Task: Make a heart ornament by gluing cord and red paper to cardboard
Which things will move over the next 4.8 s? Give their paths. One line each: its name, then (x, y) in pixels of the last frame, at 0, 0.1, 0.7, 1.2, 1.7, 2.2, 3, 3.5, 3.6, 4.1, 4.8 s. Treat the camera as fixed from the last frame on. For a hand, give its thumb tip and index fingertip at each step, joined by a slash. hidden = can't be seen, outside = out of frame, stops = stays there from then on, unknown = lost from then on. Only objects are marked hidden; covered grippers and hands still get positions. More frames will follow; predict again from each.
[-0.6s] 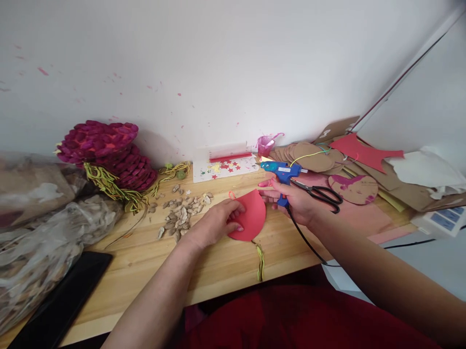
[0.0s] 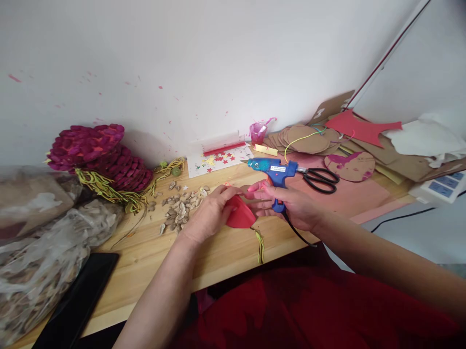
blue hot glue gun: (277, 171) (279, 177) (285, 192) (267, 189) (262, 188) (266, 194) (271, 197) (272, 198) (274, 199) (296, 195) (316, 183)
red paper half-circle: (239, 212) (239, 214) (236, 212) (236, 212) (236, 212) (236, 213) (236, 212) (236, 212) (237, 213) (241, 203) (240, 203)
left hand: (228, 206)/(244, 194) (226, 205)/(239, 203) (223, 211)/(230, 211) (222, 213)/(231, 212) (223, 212)/(230, 212) (223, 213)/(230, 213) (227, 218)/(229, 216) (229, 217)/(232, 212) (231, 215)/(235, 197) (236, 215)/(244, 207) (242, 223)/(243, 207)
right hand: (259, 186)/(253, 192) (261, 193)/(257, 195) (274, 204)/(275, 210) (263, 201)/(270, 212) (261, 198)/(267, 207) (265, 205)/(271, 212) (269, 211)/(274, 214) (270, 211)/(274, 215) (272, 212)/(278, 217) (286, 207)/(295, 220) (300, 190)/(300, 200)

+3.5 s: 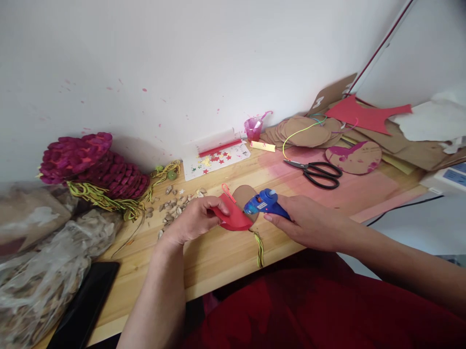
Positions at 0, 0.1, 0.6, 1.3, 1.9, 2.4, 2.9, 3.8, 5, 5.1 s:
blue hot glue gun: (264, 203) (267, 204) (289, 198) (302, 184) (271, 178) (271, 178) (272, 179) (270, 178) (295, 191) (296, 206)
red paper half-circle: (233, 214) (234, 215) (238, 204) (237, 205) (234, 205) (236, 205) (238, 204) (235, 207) stops
left hand: (226, 220)/(228, 215) (227, 218)/(231, 199) (233, 218)/(241, 208) (240, 225)/(241, 208) (240, 222)/(243, 206) (243, 209)/(238, 193) (240, 207)/(237, 188) (247, 242)/(251, 221) (234, 221)/(238, 221) (233, 220)/(236, 219)
right hand: (267, 213)/(272, 216) (269, 214)/(276, 218) (284, 207)/(294, 220) (299, 188)/(299, 199) (267, 184)/(262, 186) (266, 184)/(263, 185) (267, 183)/(263, 185) (266, 183)/(263, 187) (291, 201)/(287, 213) (294, 216)/(294, 227)

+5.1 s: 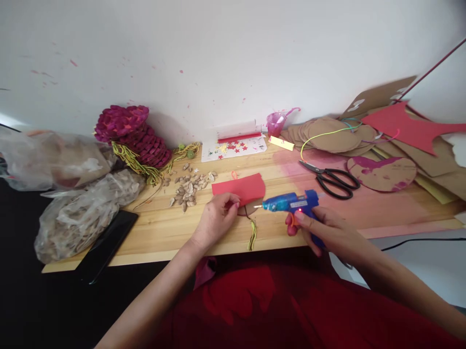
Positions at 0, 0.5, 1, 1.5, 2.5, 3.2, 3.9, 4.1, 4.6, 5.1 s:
blue hot glue gun: (297, 204) (276, 205) (270, 205) (272, 212) (298, 204) (306, 199) (297, 181) (298, 180) (295, 180) (298, 176)
left hand: (235, 204)/(238, 204) (234, 200)/(238, 202) (234, 200)/(238, 202) (235, 202)/(239, 203) (232, 220)/(249, 208) (229, 218)/(251, 205) (232, 225)/(251, 215) (233, 211)/(243, 209) (238, 187)/(250, 172) (244, 189)/(247, 174)
right hand: (292, 212)/(290, 223) (273, 216)/(286, 226) (268, 215)/(276, 221) (267, 222)/(278, 229) (295, 214)/(295, 229) (303, 206)/(298, 218) (290, 185)/(280, 185) (293, 185)/(280, 185) (291, 184)/(281, 183) (294, 182)/(282, 185)

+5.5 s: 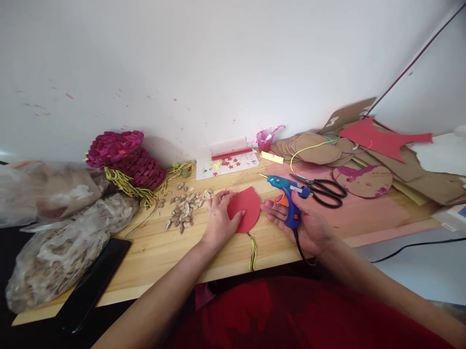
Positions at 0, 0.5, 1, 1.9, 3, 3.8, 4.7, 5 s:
blue hot glue gun: (292, 189) (289, 186) (282, 187) (264, 193) (261, 195) (275, 216) (300, 211) (298, 197)
red paper half-circle: (242, 209) (244, 208) (242, 210) (235, 215) (235, 215) (235, 214) (240, 208) (240, 208)
left hand: (242, 210)/(237, 194) (236, 208)/(243, 192) (234, 202)/(249, 191) (225, 206)/(235, 207) (225, 207)/(234, 207) (226, 207)/(233, 207) (240, 217)/(247, 204) (245, 213)/(246, 200)
right hand: (289, 194)/(280, 198) (286, 190)/(277, 192) (280, 192)/(271, 198) (261, 202)/(268, 212) (261, 203)/(265, 210) (273, 226)/(282, 231) (298, 217)/(300, 235) (299, 199)/(293, 216)

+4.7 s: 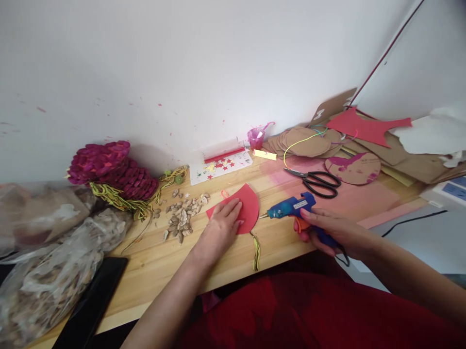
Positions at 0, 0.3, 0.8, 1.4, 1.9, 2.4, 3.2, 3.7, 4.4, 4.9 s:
blue hot glue gun: (299, 206) (295, 192) stops
left hand: (240, 218)/(245, 204) (244, 214)/(244, 200) (250, 228)/(253, 210) (256, 245)/(257, 221) (244, 218)/(242, 200) (245, 220)/(248, 199) (243, 216)/(243, 195) (246, 219)/(244, 198) (241, 241)/(258, 219) (258, 242)/(263, 218)
right hand: (297, 212)/(302, 229) (296, 194)/(293, 212) (291, 191)/(285, 204) (293, 192)/(286, 205) stops

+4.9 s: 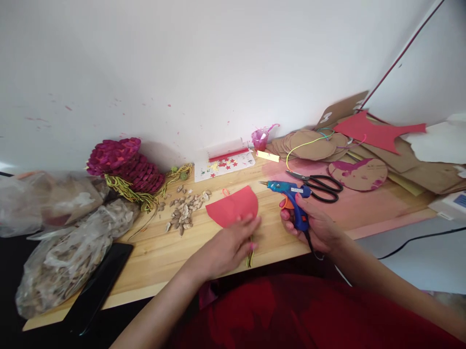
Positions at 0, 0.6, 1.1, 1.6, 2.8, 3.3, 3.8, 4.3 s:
blue hot glue gun: (293, 191) (291, 190) (288, 189) (277, 177) (254, 186) (254, 186) (257, 188) (264, 194)
left hand: (252, 239)/(259, 217) (251, 239)/(256, 215) (245, 227)/(245, 204) (239, 202)/(247, 199) (232, 206)/(237, 208) stops
right hand: (294, 195)/(286, 207) (292, 194)/(283, 204) (287, 192)/(278, 201) (276, 179)/(263, 185) (252, 192)/(258, 202) (252, 192)/(258, 199) (256, 196)/(263, 205) (262, 202)/(269, 208)

